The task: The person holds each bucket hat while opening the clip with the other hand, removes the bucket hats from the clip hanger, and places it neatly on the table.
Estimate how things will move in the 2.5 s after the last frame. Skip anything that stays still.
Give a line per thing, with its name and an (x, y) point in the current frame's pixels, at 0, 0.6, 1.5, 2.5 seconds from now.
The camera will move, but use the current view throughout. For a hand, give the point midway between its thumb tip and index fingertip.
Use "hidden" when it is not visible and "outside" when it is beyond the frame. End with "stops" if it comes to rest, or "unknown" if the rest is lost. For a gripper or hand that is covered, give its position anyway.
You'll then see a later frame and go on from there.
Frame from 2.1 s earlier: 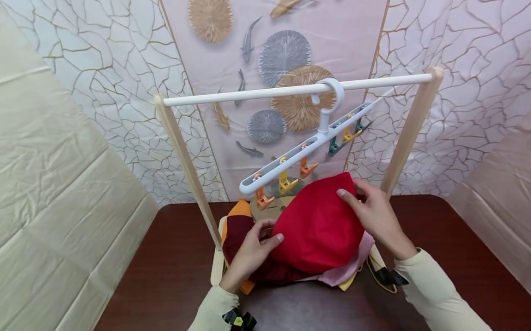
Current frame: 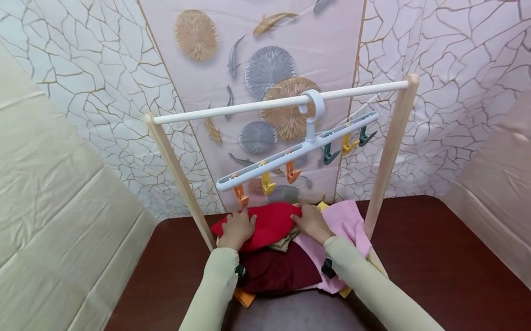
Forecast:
pale blue clip hanger with colored clips: (309, 146) (309, 146) (309, 146) (285, 145)
left hand: (256, 213) (267, 227) (249, 191) (272, 160)
right hand: (298, 210) (289, 233) (334, 175) (313, 150)

